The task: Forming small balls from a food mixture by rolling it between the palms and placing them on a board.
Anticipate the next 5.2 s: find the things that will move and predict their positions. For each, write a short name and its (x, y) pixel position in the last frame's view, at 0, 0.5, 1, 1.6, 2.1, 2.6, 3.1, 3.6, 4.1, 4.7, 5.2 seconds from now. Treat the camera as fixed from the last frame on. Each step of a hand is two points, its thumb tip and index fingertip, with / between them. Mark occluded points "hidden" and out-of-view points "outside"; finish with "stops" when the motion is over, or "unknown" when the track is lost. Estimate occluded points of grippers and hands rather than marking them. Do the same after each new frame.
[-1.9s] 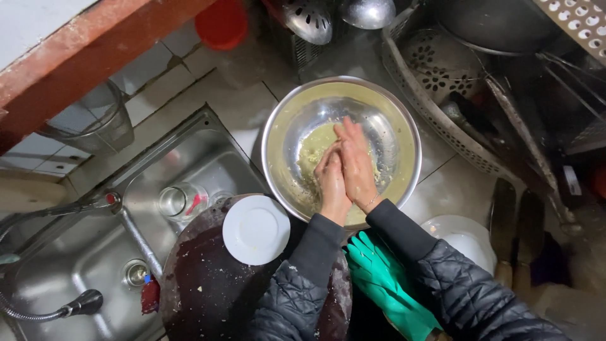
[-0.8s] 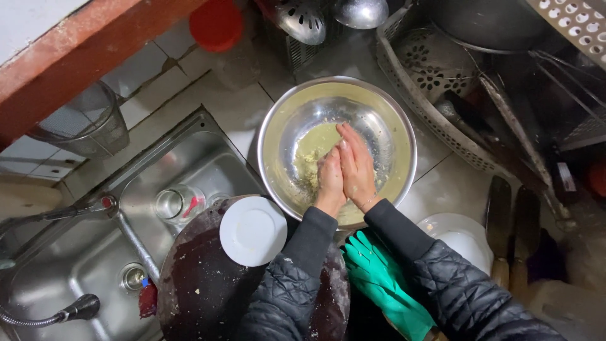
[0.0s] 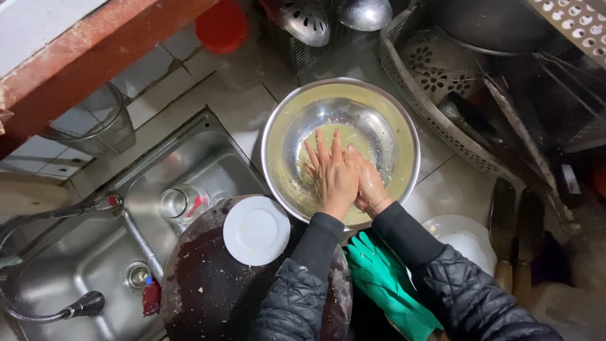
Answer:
pale yellow lump of grated food: hidden hidden hidden (333, 176) hidden hidden hidden hidden (348, 167) hidden hidden
left hand: (349, 150)/(336, 133) (346, 149)/(341, 138) (337, 152)/(338, 156) (326, 161)/(346, 162) (336, 164)/(348, 167) (335, 160)/(348, 159) (324, 148)/(336, 164) (330, 149)/(336, 165) (344, 138)/(354, 152) (345, 145)/(358, 156) (326, 155)/(340, 168)
right hand: (345, 142)/(336, 161) (342, 158)/(332, 160) (346, 153)/(340, 170) (342, 163)/(335, 155) (337, 165)/(333, 153) (333, 177)/(329, 151) (333, 189)/(327, 176) (336, 184)/(330, 174) (357, 145)/(361, 121) (341, 142)/(327, 153) (335, 165)/(349, 158)

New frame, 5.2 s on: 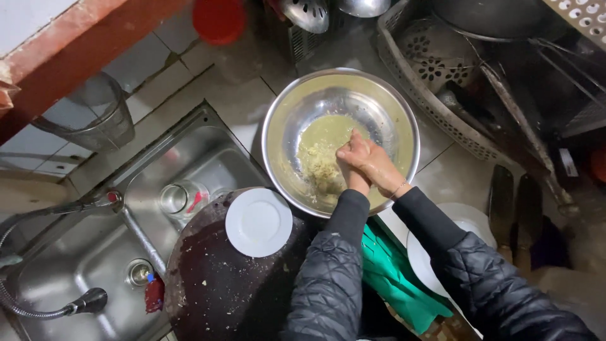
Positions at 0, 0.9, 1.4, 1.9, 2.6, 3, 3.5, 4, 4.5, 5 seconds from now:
pale yellow lump of grated food: hidden (339, 157) (335, 164) hidden hidden hidden (355, 155) (345, 146) hidden hidden
left hand: (324, 144)/(339, 157) (314, 123)/(332, 136) (313, 139)/(327, 136) (333, 135)/(348, 137) (343, 130)/(355, 138) (351, 136)/(363, 147) (342, 134)/(355, 148) (314, 126)/(337, 124) (328, 145)/(340, 145) (348, 138)/(354, 141)
right hand: (333, 152)/(347, 146) (355, 157)/(360, 137) (325, 176)/(335, 150) (342, 137)/(339, 120) (360, 132)/(338, 128) (332, 158)/(345, 151) (335, 156)/(344, 143) (345, 172)/(353, 143) (328, 148)/(337, 123) (342, 140)/(349, 116)

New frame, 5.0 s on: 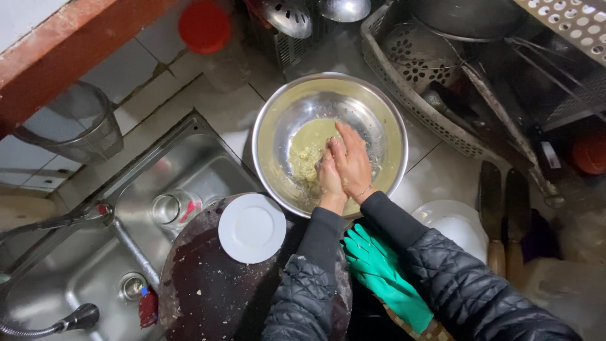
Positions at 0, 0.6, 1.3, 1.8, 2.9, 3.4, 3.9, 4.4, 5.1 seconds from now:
left hand: (339, 140)/(346, 143) (344, 148)/(353, 154) (311, 134)/(329, 143) (323, 144)/(333, 143) (346, 132)/(362, 137) (361, 132)/(376, 140) (355, 125)/(371, 135) (316, 136)/(331, 146) (317, 142)/(331, 140)
right hand: (334, 142)/(339, 118) (321, 156)/(337, 146) (335, 180)/(328, 146) (323, 172)/(325, 144) (351, 132)/(342, 144) (343, 144)/(351, 143) (340, 136)/(343, 139) (351, 151)/(347, 137) (327, 186)/(334, 155)

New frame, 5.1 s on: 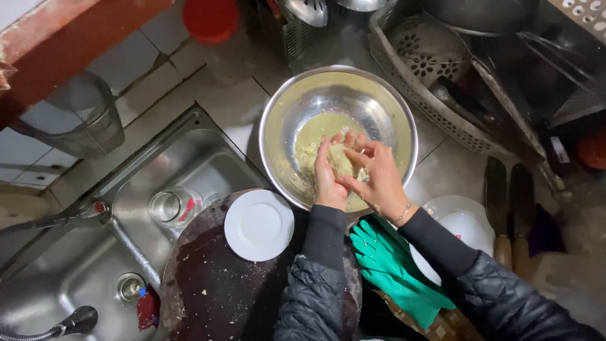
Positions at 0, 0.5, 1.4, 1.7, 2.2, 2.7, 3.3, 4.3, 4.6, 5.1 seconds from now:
pale yellow lump of grated food: (342, 162) (341, 159) (341, 153) (341, 144) (344, 139) (349, 134) (363, 127) (353, 157) (353, 146) (352, 147)
left hand: (325, 135)/(339, 133) (329, 131)/(341, 148) (332, 120)/(339, 149) (329, 111)/(338, 137) (335, 103)/(342, 130) (346, 105)/(344, 126) (333, 106)/(359, 107) (343, 125)/(356, 137) (345, 123)/(348, 138) (348, 110)/(356, 138)
right hand: (338, 180)/(344, 149) (347, 177)/(342, 166) (341, 157)/(344, 146) (344, 154)/(348, 138) (390, 125)/(369, 128) (420, 118)/(379, 124) (362, 151)/(372, 125) (350, 165)/(346, 151) (353, 162)/(348, 149) (348, 160)/(364, 134)

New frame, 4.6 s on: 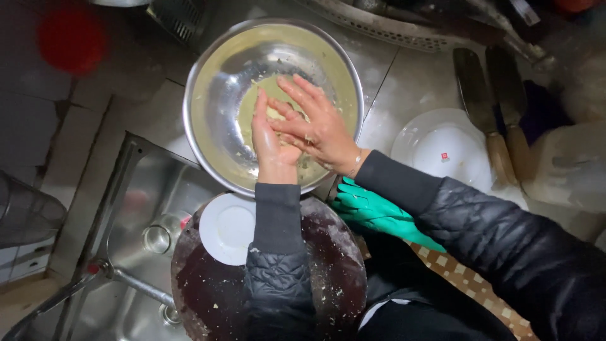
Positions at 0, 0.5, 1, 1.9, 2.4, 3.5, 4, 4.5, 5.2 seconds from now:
pale yellow lump of grated food: (278, 117) (277, 119) (283, 120) (282, 122) (271, 131) (250, 124) (246, 113) (265, 136) (252, 139)
pale yellow lump of grated food: hidden hidden hidden hidden (302, 117) (297, 92) (299, 109) (299, 122) (301, 118)
left hand: (262, 93)/(275, 108) (244, 82)/(270, 110) (258, 84)/(275, 115) (251, 108)/(265, 107) (244, 117)/(253, 116) (221, 85)/(240, 120) (213, 77)/(233, 108) (237, 115)/(255, 120) (244, 117)/(246, 111)
right hand: (279, 139)/(269, 126) (282, 134)/(291, 95) (288, 132)/(289, 110) (284, 131)/(286, 105) (293, 79)/(285, 97) (266, 58)/(298, 84) (262, 41)/(283, 64) (284, 86)/(288, 113) (279, 100)/(271, 99)

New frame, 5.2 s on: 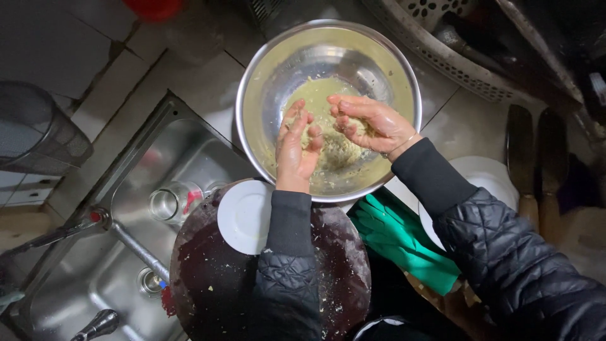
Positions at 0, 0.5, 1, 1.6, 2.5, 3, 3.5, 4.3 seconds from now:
pale yellow lump of grated food: (299, 133) (315, 134) (302, 122) (311, 133) (315, 147) (314, 154) (271, 231) (253, 268)
pale yellow lump of grated food: (357, 127) hidden hidden (345, 122) (327, 148) (354, 119) (339, 119) (315, 119)
left hand: (301, 109)/(301, 104) (293, 95)/(312, 133) (289, 81)/(296, 121) (279, 107)/(309, 106) (289, 129)/(308, 111) (291, 138)/(304, 132) (248, 217)/(261, 204) (231, 256)/(240, 242)
right hand: (342, 103)/(332, 99) (327, 100)/(347, 120) (340, 94)/(362, 99) (339, 99)/(342, 105) (312, 154)/(307, 130) (340, 99)/(333, 87) (337, 50)/(366, 90) (319, 102)/(309, 104)

